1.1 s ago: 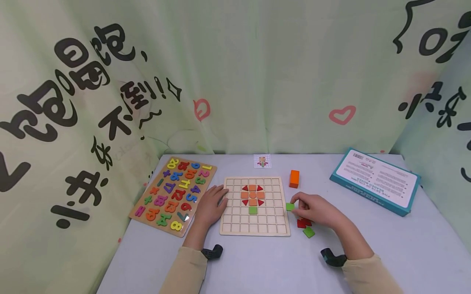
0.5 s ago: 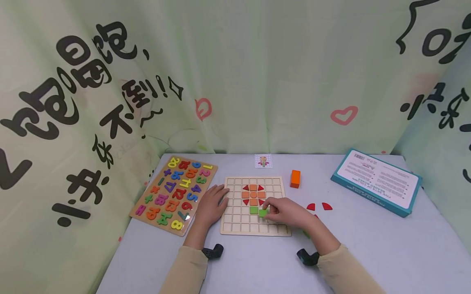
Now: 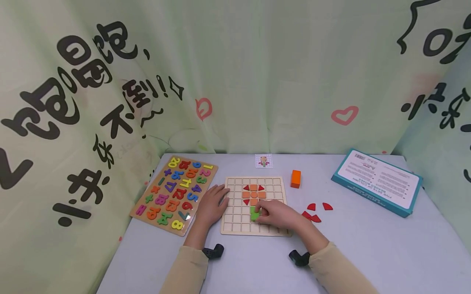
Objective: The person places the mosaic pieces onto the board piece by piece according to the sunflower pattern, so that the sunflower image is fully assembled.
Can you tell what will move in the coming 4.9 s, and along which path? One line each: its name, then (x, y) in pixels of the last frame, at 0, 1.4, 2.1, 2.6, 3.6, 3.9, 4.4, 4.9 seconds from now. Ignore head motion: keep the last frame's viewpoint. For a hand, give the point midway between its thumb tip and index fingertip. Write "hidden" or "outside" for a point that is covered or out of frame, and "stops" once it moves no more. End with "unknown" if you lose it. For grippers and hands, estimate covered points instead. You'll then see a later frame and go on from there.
right hand: (262, 216) (262, 217) (286, 210) (314, 222) (313, 228) (314, 230) (315, 229) (310, 225)

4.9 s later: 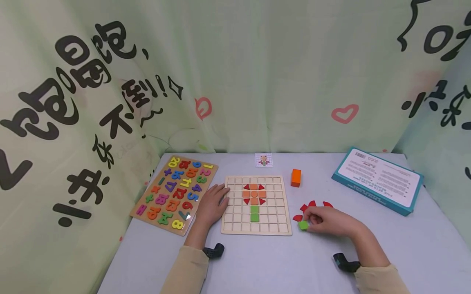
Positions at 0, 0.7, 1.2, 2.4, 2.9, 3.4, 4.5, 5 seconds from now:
green square tile: (303, 225) (275, 221) (259, 224) (255, 227) stops
right hand: (310, 224) (283, 220) (267, 223) (264, 224) (288, 214) (304, 210) (305, 220) (305, 222)

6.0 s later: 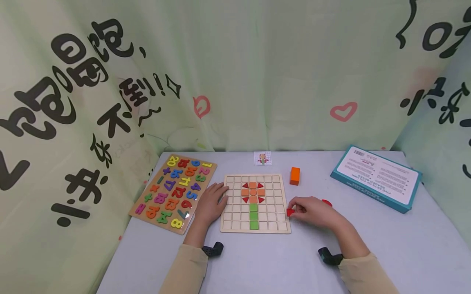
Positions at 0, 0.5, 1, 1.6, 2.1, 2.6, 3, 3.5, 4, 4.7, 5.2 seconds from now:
red quarter-circle tile: (290, 212) (273, 212) (263, 215) stops
right hand: (295, 212) (278, 213) (268, 215) (268, 214) (282, 206) (305, 204) stops

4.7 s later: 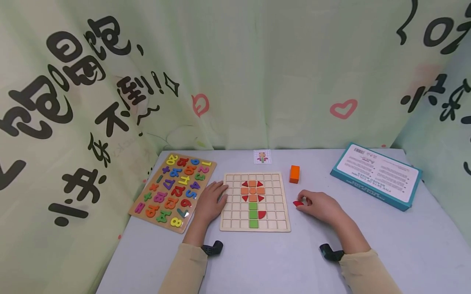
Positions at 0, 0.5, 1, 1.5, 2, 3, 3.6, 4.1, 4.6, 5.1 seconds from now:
red quarter-circle tile: (297, 203) (297, 204) (290, 199) (272, 201) (262, 207) stops
right hand: (302, 204) (304, 203) (298, 199) (280, 201) (270, 206) (269, 206) (291, 200) (315, 206) (316, 206) (310, 207)

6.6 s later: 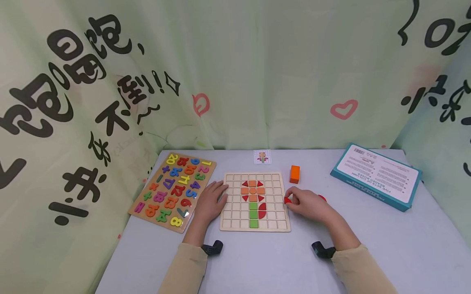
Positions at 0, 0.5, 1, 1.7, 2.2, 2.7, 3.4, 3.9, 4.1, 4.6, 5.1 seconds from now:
red quarter-circle tile: (287, 200) (272, 203) stops
right hand: (291, 201) (277, 204) (273, 205) (274, 205) (275, 205) (274, 205) (290, 200) (318, 201) (319, 202) (317, 203) (313, 203)

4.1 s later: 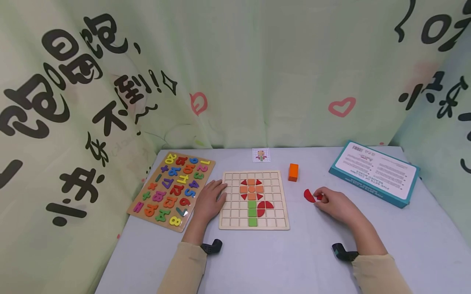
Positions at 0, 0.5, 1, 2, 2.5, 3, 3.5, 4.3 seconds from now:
red quarter-circle tile: (311, 198) (310, 199) (308, 201) (306, 203) (306, 204) (299, 200) (265, 202) (243, 212)
right hand: (318, 200) (315, 201) (312, 201) (310, 203) (311, 204) (305, 202) (273, 204) (251, 212)

